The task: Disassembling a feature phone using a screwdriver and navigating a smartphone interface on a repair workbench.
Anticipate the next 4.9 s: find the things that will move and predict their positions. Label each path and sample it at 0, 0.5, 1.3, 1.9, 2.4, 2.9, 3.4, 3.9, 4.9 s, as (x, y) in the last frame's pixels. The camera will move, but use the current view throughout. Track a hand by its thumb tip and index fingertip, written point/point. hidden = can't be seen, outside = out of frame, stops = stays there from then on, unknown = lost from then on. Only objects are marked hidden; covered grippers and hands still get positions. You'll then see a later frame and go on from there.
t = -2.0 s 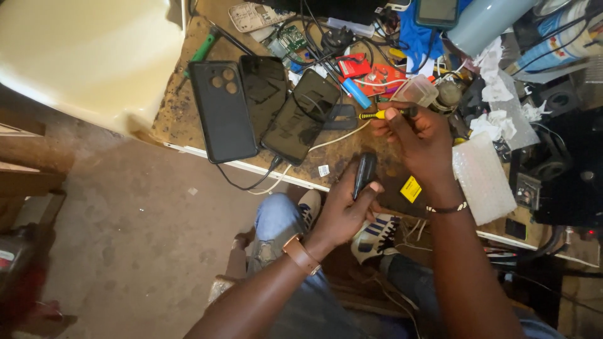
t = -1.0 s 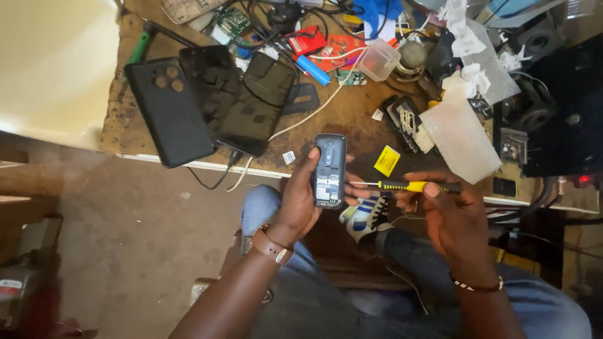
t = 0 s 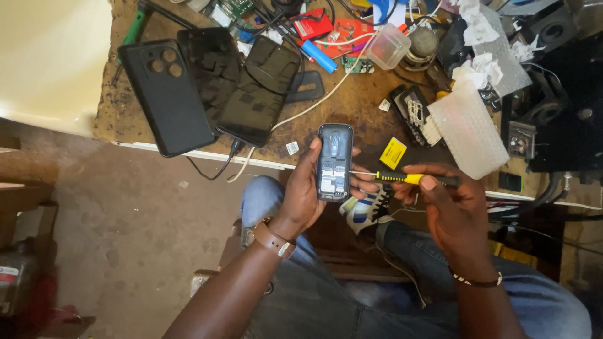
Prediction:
yellow and black screwdriver: (405, 178) (398, 186) (384, 195) (389, 193) (396, 195) (392, 191) stops
left hand: (315, 143)/(362, 152) (320, 145)/(357, 146) (347, 169)/(348, 139) (340, 165)/(342, 154) (349, 165)/(348, 154) (353, 168)/(351, 154) (355, 168)/(354, 156) (352, 168)/(350, 154) (353, 168)/(350, 151)
right hand: (426, 179)/(407, 171) (409, 190)/(407, 177) (378, 201)/(384, 187) (383, 198)/(382, 164) (380, 196)/(379, 158) (381, 196)/(395, 156) (378, 194)/(395, 162) (389, 189)/(405, 155) (383, 187)/(399, 158)

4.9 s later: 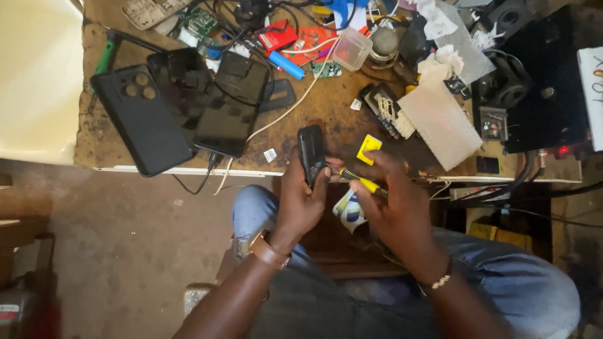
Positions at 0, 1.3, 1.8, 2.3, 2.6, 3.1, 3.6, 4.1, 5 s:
black feature phone: (312, 155) (318, 155) (318, 155) (314, 161) (322, 173) (325, 174) (325, 173) (324, 172) (319, 178)
yellow and black screwdriver: (364, 182) (306, 103) (300, 102) (380, 132) (377, 154) (374, 157) (370, 158) (369, 158) (358, 169)
left hand: (327, 168)/(322, 151) (323, 167)/(327, 146) (323, 168)/(321, 130) (321, 156)/(325, 132) (316, 154)/(332, 133) (319, 154)/(334, 132) (317, 154)/(334, 132) (311, 153)/(326, 132) (305, 151)/(331, 146)
right hand: (355, 182)/(367, 154) (316, 105)/(305, 100) (307, 102)/(297, 98) (397, 135)/(386, 122) (401, 161)/(387, 146) (393, 163)/(380, 147) (387, 165)/(376, 151) (387, 164)/(376, 152) (374, 174)/(363, 161)

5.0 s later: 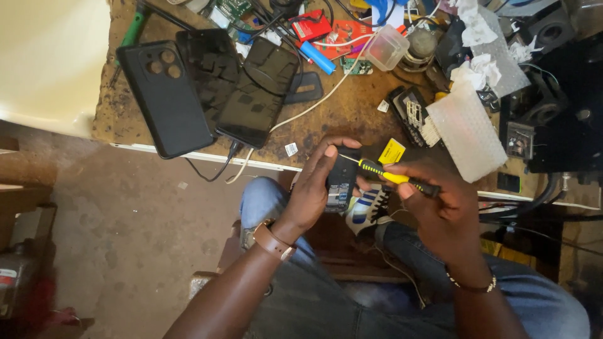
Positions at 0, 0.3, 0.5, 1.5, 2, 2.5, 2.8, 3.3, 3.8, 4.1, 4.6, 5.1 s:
black feature phone: (342, 179) (340, 179) (340, 178) (340, 178) (341, 179) (343, 171) stops
left hand: (331, 149)/(357, 147) (328, 146)/(360, 138) (325, 145)/(359, 136) (326, 145)/(361, 131) (333, 153)/(354, 120) (355, 166)/(353, 124) (352, 164)/(349, 122) (352, 164)/(351, 123) (350, 162)/(351, 123) (348, 164)/(352, 124) (348, 164)/(352, 125) (352, 167)/(355, 126)
right hand: (404, 182)/(393, 167) (406, 185)/(398, 169) (405, 184)/(392, 169) (403, 183)/(391, 168) (394, 195)/(386, 177) (411, 182)/(406, 151) (397, 182)/(403, 158) (389, 185)/(416, 150) (388, 189)/(414, 150) (389, 188)/(413, 146) (387, 192)/(408, 149) (385, 190)/(413, 144)

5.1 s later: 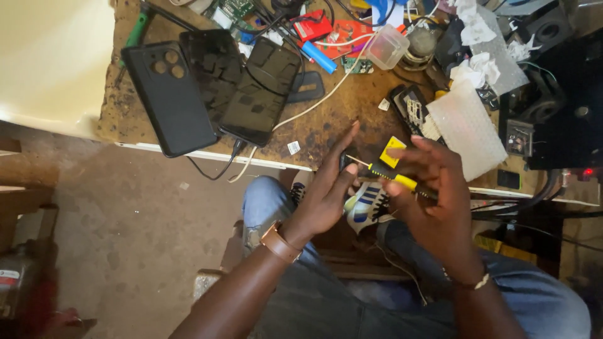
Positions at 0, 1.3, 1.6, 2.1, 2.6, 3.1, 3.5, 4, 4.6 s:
black feature phone: (346, 166) (323, 155) (323, 157) (323, 156) (322, 156) (321, 157) (328, 171) (341, 177) (339, 176)
yellow and black screwdriver: (395, 177) (383, 139) (357, 130) (353, 129) (354, 126) (359, 128) (420, 144) (424, 153) (425, 156)
left hand: (355, 165)/(357, 124) (330, 168)/(327, 124) (326, 171)/(327, 125) (327, 170)/(329, 126) (328, 169)/(327, 125) (327, 168)/(326, 125) (340, 161)/(346, 126) (353, 171)/(370, 135) (352, 168)/(370, 137)
right hand: (388, 187)/(415, 142) (391, 148)/(388, 128) (367, 143)/(361, 122) (363, 141)/(357, 122) (363, 137)/(358, 120) (369, 137)/(361, 117) (440, 153)/(427, 136) (453, 150)/(428, 148) (450, 155)/(429, 151)

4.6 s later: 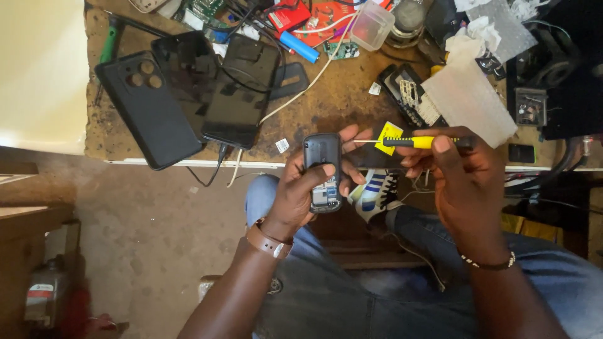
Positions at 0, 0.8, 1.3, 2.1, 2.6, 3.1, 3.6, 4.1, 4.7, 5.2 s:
black feature phone: (323, 172) (323, 172) (323, 172) (326, 173) (327, 174) (327, 173) (327, 171) (331, 164) (334, 160) (336, 161)
yellow and black screwdriver: (413, 142) (412, 143) (414, 144) (402, 160) (399, 161) (398, 162) stops
left hand: (333, 163)/(353, 127) (332, 164)/(352, 128) (331, 162)/(351, 127) (335, 159)/(348, 120) (335, 160)/(349, 120) (334, 161)/(350, 120) (337, 160)/(349, 119) (345, 162)/(353, 128) stops
right hand: (438, 139)/(418, 136) (434, 142)/(417, 137) (433, 144)/(420, 137) (418, 167)/(410, 152) (412, 170)/(406, 153) (410, 172)/(406, 154) (407, 173)/(403, 157) (397, 168)/(405, 140) (394, 173)/(405, 139) (403, 155)/(408, 138)

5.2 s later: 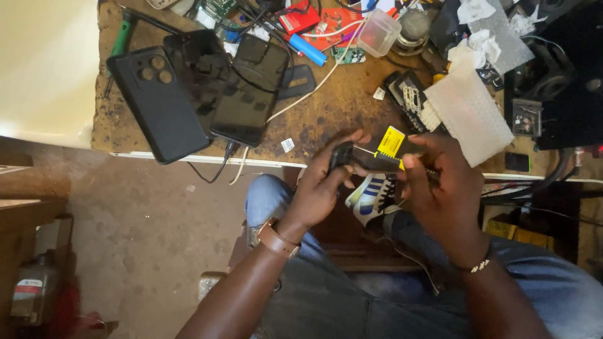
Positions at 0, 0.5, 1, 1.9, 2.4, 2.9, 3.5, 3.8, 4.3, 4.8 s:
black feature phone: (341, 162) (341, 161) (339, 161) (339, 161) (333, 171) (312, 163) (307, 158) (308, 161) (307, 145) (306, 142)
yellow and black screwdriver: (399, 163) (400, 161) (398, 160) (398, 158) (411, 137) (362, 117) (343, 125) (335, 121) (401, 128) (362, 185)
left hand: (349, 166)/(360, 131) (350, 164)/(360, 131) (347, 163)/(358, 130) (346, 165)/(358, 132) (341, 155)/(352, 129) (310, 149)/(287, 106) (310, 148)/(291, 112) (298, 146)/(306, 129) (277, 128)/(319, 101) (262, 125)/(318, 98)
right hand: (408, 158)/(414, 141) (402, 161)/(414, 140) (392, 166)/(404, 139) (397, 157)/(414, 128) (410, 153)/(410, 130) (376, 121)/(362, 102) (353, 126)/(341, 114) (342, 120)/(330, 107) (419, 130)/(405, 117) (380, 184)/(364, 176)

